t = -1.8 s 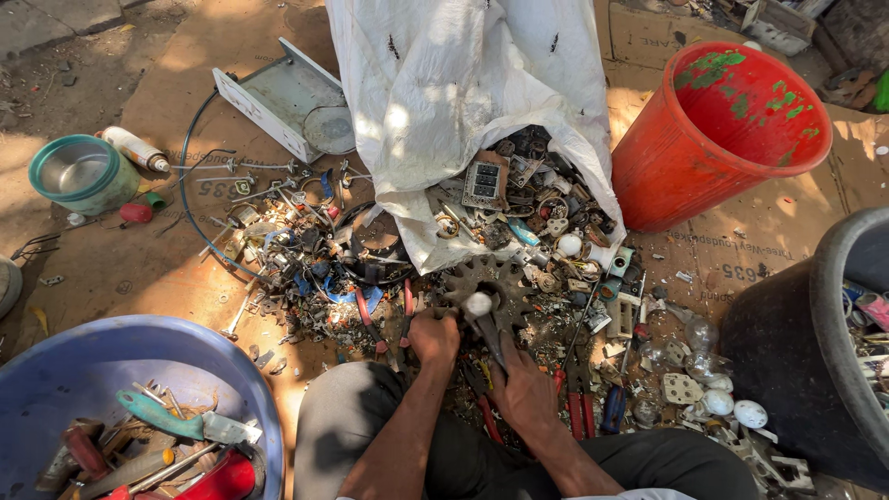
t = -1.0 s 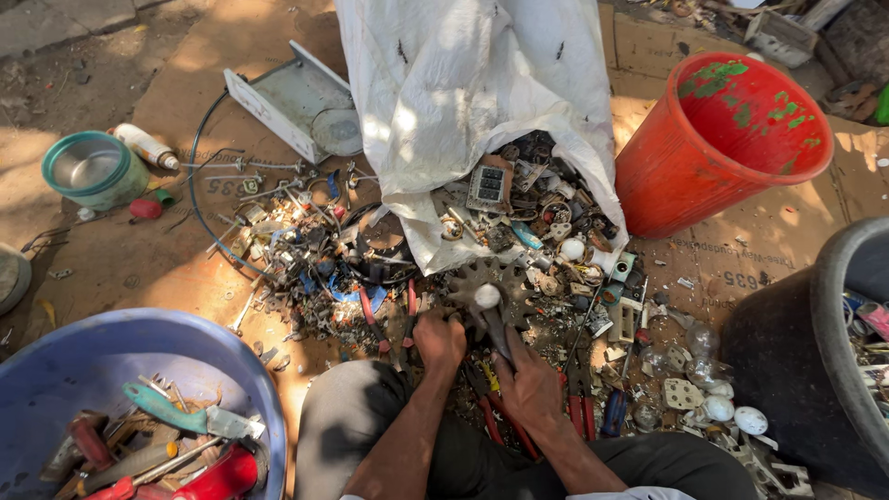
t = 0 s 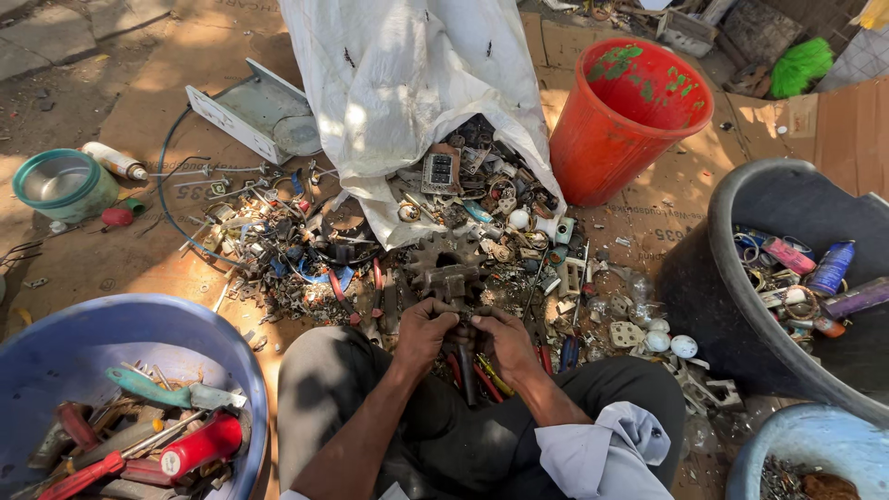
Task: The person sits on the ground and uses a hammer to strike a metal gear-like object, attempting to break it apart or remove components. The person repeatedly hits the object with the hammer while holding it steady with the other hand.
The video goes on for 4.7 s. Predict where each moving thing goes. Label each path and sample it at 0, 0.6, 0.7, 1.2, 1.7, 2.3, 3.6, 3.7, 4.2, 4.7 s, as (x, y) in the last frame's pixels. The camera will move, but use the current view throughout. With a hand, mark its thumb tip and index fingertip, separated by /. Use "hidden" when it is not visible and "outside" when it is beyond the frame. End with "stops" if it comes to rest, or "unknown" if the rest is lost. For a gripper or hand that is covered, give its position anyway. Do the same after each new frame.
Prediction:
metal hammer: (460, 319) (460, 319) (460, 319) (460, 319) (460, 319) (460, 319) (460, 319) (460, 319) (464, 326) (465, 302)
small dark scrap component: (464, 321) (467, 349) (468, 350) (467, 348) (467, 345) (461, 337) (456, 338) (455, 339) (437, 293) (419, 276)
left hand: (454, 315)/(456, 316) (455, 341)/(455, 339) (456, 345)/(459, 344) (457, 344)/(457, 347) (455, 341)/(457, 327) (455, 334)/(459, 328) (450, 337)/(454, 332) (449, 337)/(453, 337) (431, 292)/(434, 287) (416, 273)/(421, 267)
right hand: (479, 318)/(473, 317) (482, 350)/(481, 348) (483, 346)/(474, 349) (480, 347)/(475, 348) (483, 339)/(477, 340) (468, 336)/(464, 332) (465, 339)/(458, 343) (463, 341)/(459, 340) (460, 295)/(460, 291) (458, 314)/(460, 323)

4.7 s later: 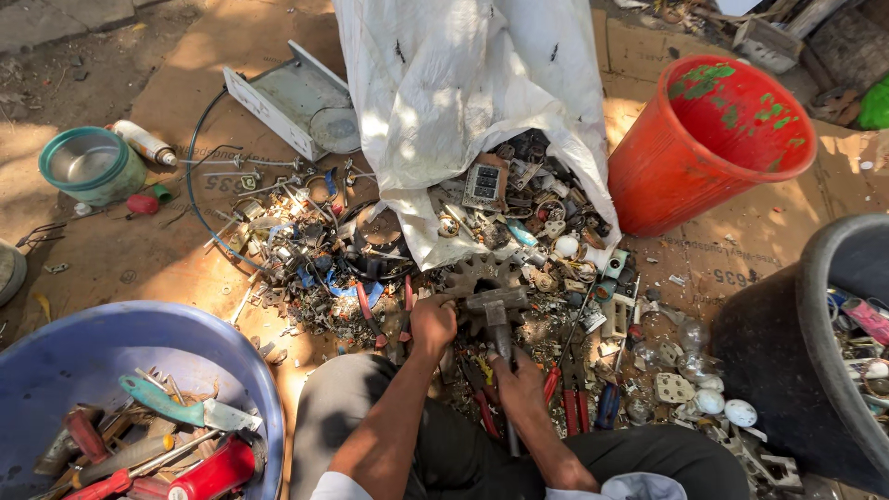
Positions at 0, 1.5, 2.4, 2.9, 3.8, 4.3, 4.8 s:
metal hammer: (501, 340) (495, 324) (491, 314) (492, 313) (497, 308) (486, 311) (488, 383)
left hand: (448, 297)/(453, 291) (441, 308)/(446, 298) (428, 306)/(435, 302) (434, 306)/(443, 303) (441, 292)/(449, 300) (442, 294)/(451, 298) (425, 272)/(414, 268)
right hand: (492, 352)/(493, 360) (496, 354)/(512, 326) (490, 339)/(506, 312) (496, 343)/(508, 311) (495, 332)/(512, 305) (487, 340)/(502, 310) (481, 414)/(490, 397)

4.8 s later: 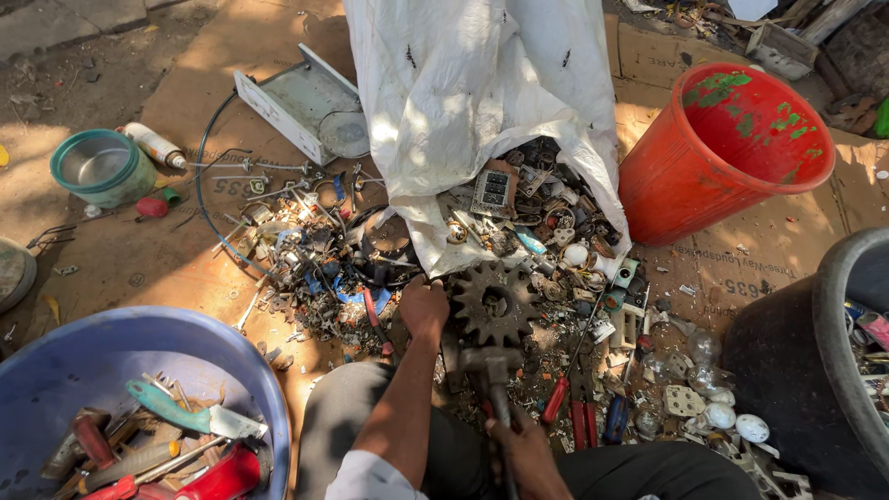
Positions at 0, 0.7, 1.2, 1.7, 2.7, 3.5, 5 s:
metal hammer: (497, 394) (478, 399) (475, 401) (475, 401) (521, 370) (497, 328) (522, 310)
left hand: (436, 280)/(424, 276) (441, 287)/(434, 292) (440, 297)/(432, 296) (437, 284)/(436, 283) (460, 325)/(458, 324) (461, 329)/(463, 316) (462, 321)/(459, 322)
right hand: (490, 426)/(499, 409) (473, 433)/(491, 404) (471, 437)/(489, 416) (470, 434)/(491, 414) (522, 408)/(532, 392) (496, 344)/(510, 359) (521, 329)/(519, 348)

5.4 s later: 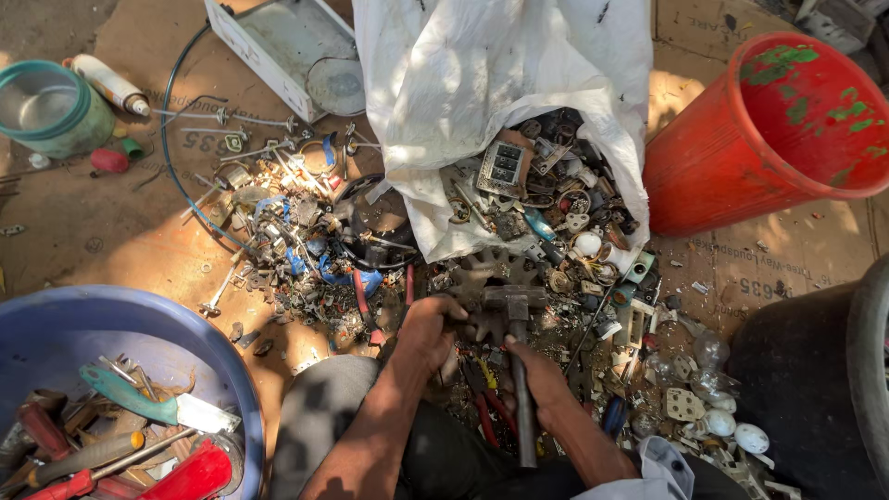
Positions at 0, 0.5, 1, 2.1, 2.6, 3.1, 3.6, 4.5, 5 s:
metal hammer: (518, 340) (512, 354) (512, 354) (512, 343) (501, 323) (514, 315) (518, 326) (544, 322) (575, 346)
small dark scrap component: (460, 322) (499, 346) (511, 330) (454, 299) stops
left hand: (459, 305)/(462, 303) (488, 339)/(486, 339) (499, 326)/(503, 323) (450, 326)/(455, 313) (458, 325)/(455, 311) (462, 324)/(459, 309) (460, 312)/(449, 293) (463, 325)/(451, 295) (462, 324)/(452, 298)
right hand: (509, 342)/(508, 368) (509, 348)/(502, 339) (524, 325)/(514, 323) (496, 349)/(500, 355) (500, 351)/(517, 319) (505, 339)/(524, 309) (509, 345)/(530, 314) (529, 351)/(548, 335) (544, 360)/(556, 338)

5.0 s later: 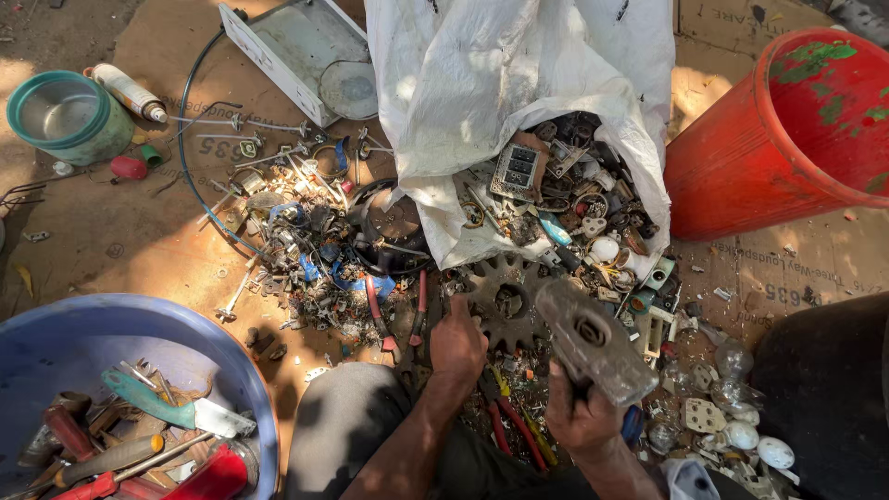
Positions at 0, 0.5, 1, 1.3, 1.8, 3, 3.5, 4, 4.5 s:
metal hammer: (590, 354) (536, 318) (525, 324) (519, 321) (515, 321) (526, 314) (521, 361) stops
small dark scrap component: (469, 301) (469, 298) (458, 296) (459, 297) (459, 302) (463, 299) (488, 325) (509, 324) (490, 317)
left hand: (474, 328)/(463, 302) (466, 324)/(470, 301) (455, 299)/(459, 299) (459, 300)/(460, 300) (455, 296)/(464, 302) (462, 304)/(465, 304) (483, 309)/(487, 308) (505, 308)/(511, 322) (479, 310)/(483, 302)
right hand: (558, 369)/(571, 346) (531, 352)/(550, 317) (519, 359)/(540, 328) (516, 359)/(535, 329) (513, 349)/(532, 317) (517, 352)/(528, 323) (504, 377)/(505, 366) (517, 334)/(518, 320) (522, 339)/(522, 318)

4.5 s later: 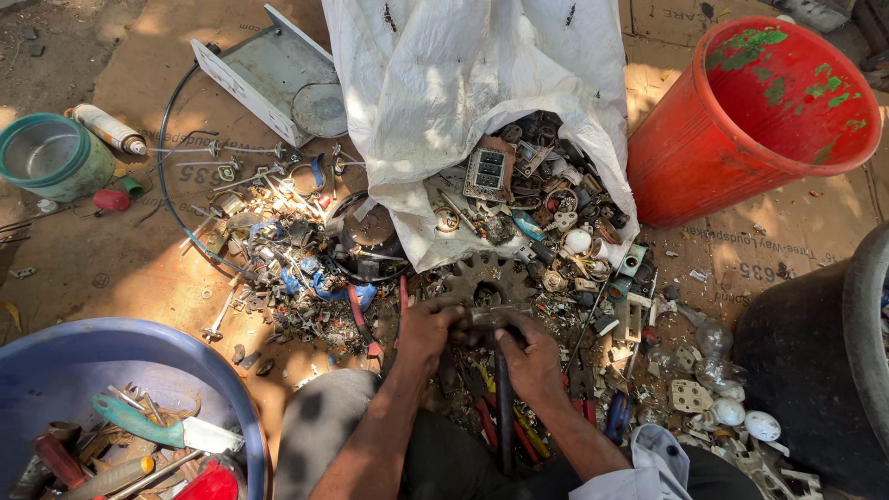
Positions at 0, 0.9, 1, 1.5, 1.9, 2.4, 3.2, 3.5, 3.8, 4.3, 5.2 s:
metal hammer: (501, 361) (501, 352) (503, 353) (496, 323) (496, 324) (475, 322) (474, 323) (501, 313) (516, 341) (513, 351) (513, 351)
small dark scrap component: (469, 317) (448, 301) (450, 301) (436, 302) (434, 299) (433, 301) (434, 299) (434, 297) (447, 313) (498, 366) (500, 391)
left hand: (458, 311)/(462, 303) (445, 300)/(443, 311) (444, 301)/(440, 313) (444, 305)/(440, 303) (444, 304)/(440, 304) (444, 302)/(440, 302) (433, 303)/(436, 295) (439, 303)/(439, 297) (444, 307)/(447, 294) (486, 356)/(488, 345) (456, 292)/(449, 300)
right hand: (500, 335)/(499, 315) (491, 358)/(509, 342) (495, 351)/(504, 346) (492, 355)/(513, 321) (491, 348)/(511, 313) (486, 355)/(499, 320) (483, 356)/(495, 317) (492, 344)/(506, 315) (504, 352)/(509, 339) (506, 380)/(506, 354) (501, 400)/(494, 388)

